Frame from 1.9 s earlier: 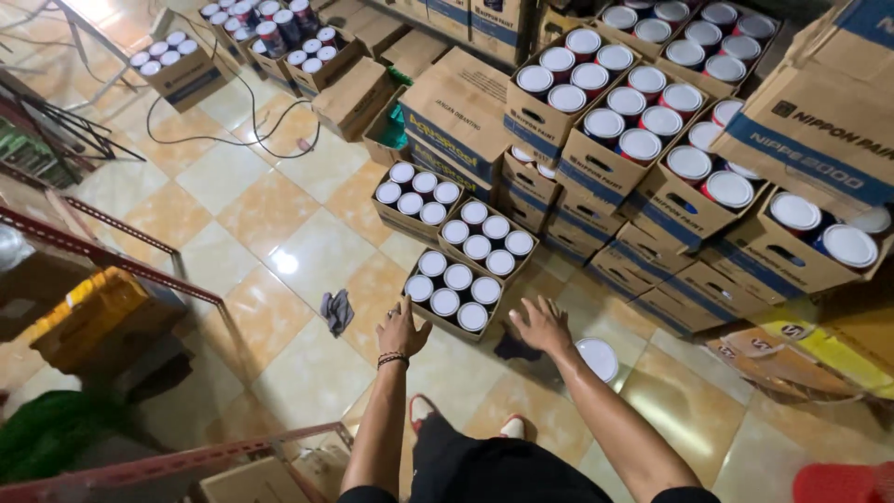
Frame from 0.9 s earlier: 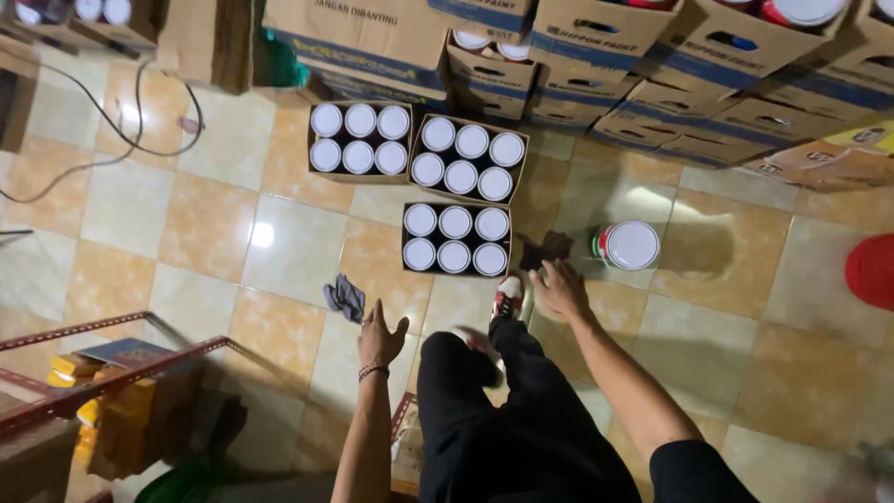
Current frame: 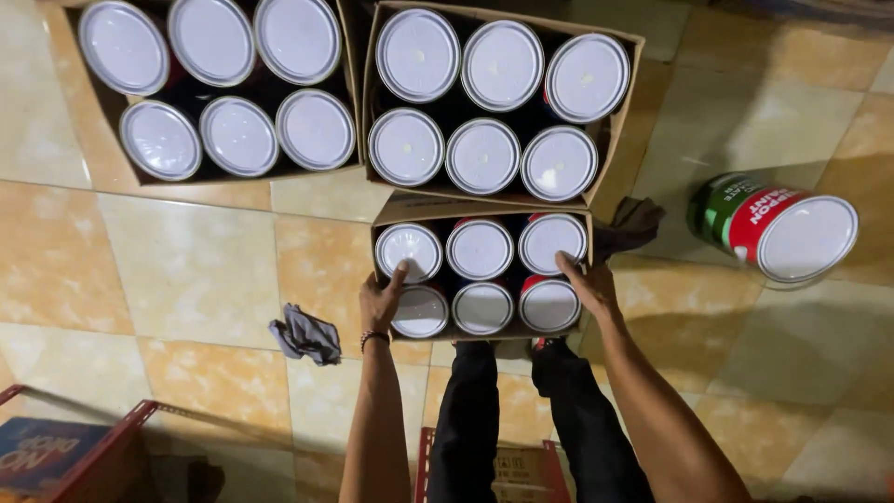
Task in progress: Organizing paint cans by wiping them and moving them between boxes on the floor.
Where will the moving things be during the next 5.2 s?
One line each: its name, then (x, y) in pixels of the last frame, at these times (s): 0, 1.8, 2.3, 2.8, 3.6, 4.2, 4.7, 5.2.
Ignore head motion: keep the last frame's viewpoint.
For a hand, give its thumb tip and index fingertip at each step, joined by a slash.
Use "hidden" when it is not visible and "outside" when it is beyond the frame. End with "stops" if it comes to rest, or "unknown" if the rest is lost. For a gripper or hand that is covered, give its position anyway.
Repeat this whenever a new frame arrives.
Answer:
open cardboard box of six paint cans: (482, 275) outside outside hidden hidden hidden hidden hidden

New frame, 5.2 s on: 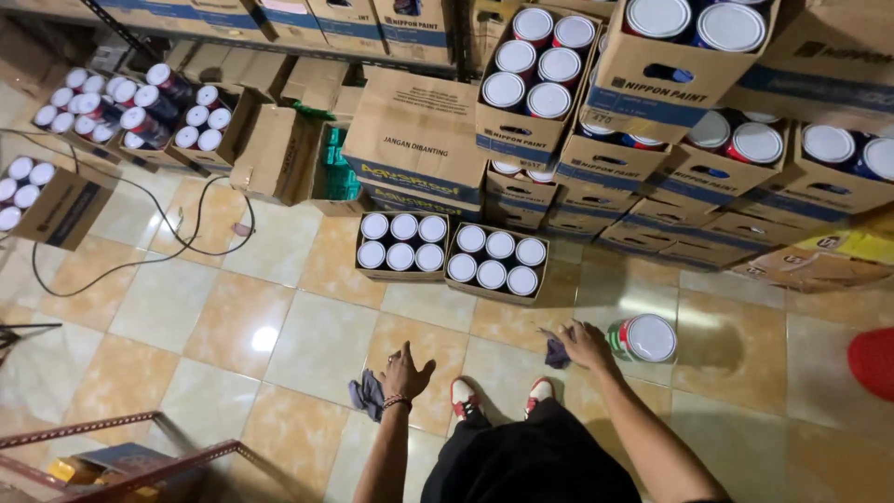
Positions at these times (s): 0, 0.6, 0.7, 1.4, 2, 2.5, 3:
open cardboard box of six paint cans: (496, 261) (496, 261) (496, 261) (496, 261) (496, 261) (498, 290) (494, 296)
left hand: (434, 363)/(407, 344) (439, 346)/(415, 327) (440, 348)/(415, 327) (446, 345)/(421, 327) (436, 349)/(419, 342) (448, 296)/(437, 271) (452, 294)/(439, 271)
right hand: (558, 328)/(571, 325) (571, 342)/(579, 346) (571, 344)/(575, 347) (551, 328)/(562, 330) (546, 341)/(555, 352) (566, 341)/(573, 328) (561, 321)/(565, 330)

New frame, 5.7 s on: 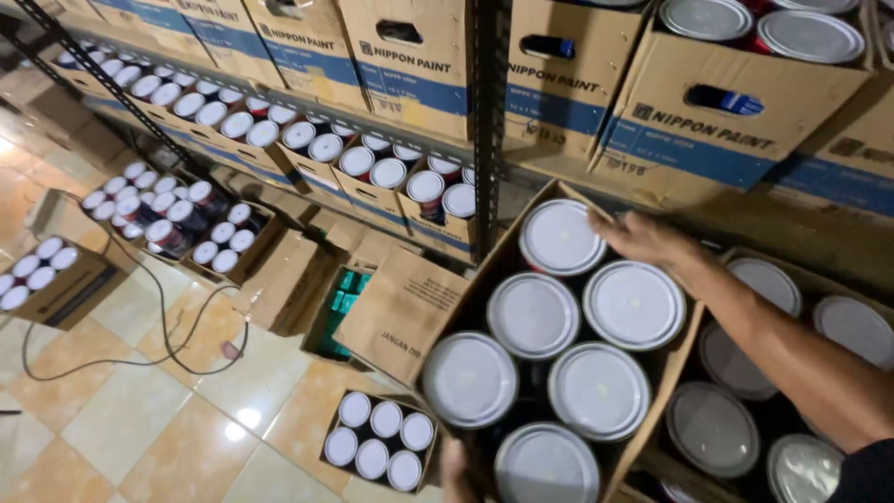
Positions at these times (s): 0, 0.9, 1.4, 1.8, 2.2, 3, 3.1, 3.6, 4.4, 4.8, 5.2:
open cardboard box of six paint cans: (559, 349) (626, 327) (617, 268) stops
right hand: (592, 231)/(622, 257) (587, 291)/(594, 261) (475, 383)/(475, 356) (460, 484)/(470, 458) outside outside outside outside outside outside outside

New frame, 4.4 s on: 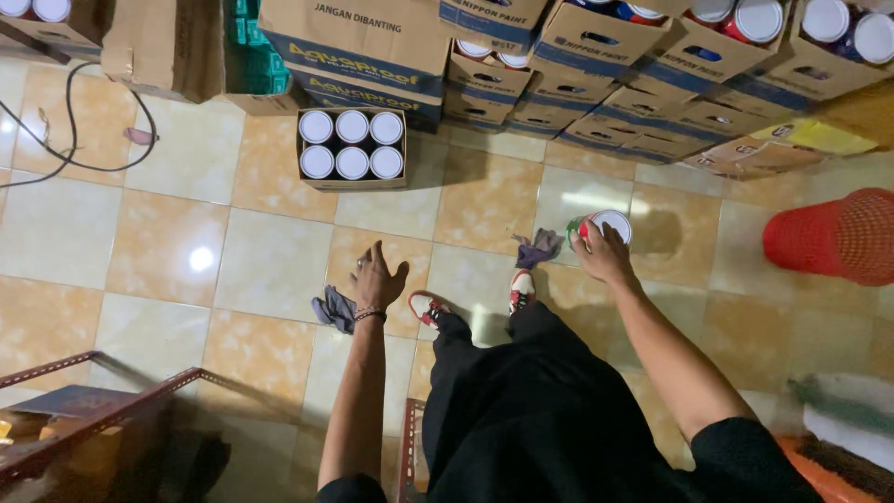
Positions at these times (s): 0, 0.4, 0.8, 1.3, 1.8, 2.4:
left hand: (405, 268)/(380, 246) (467, 261)/(438, 236) (579, 261)/(552, 233) (617, 243)/(594, 216) (642, 233)/(613, 216) (663, 303)/(630, 292)
right hand: (572, 237)/(585, 222) (600, 232)/(610, 218) (650, 243)/(653, 226) (679, 243)/(683, 230) (703, 207)/(701, 190) (698, 260)/(686, 240)

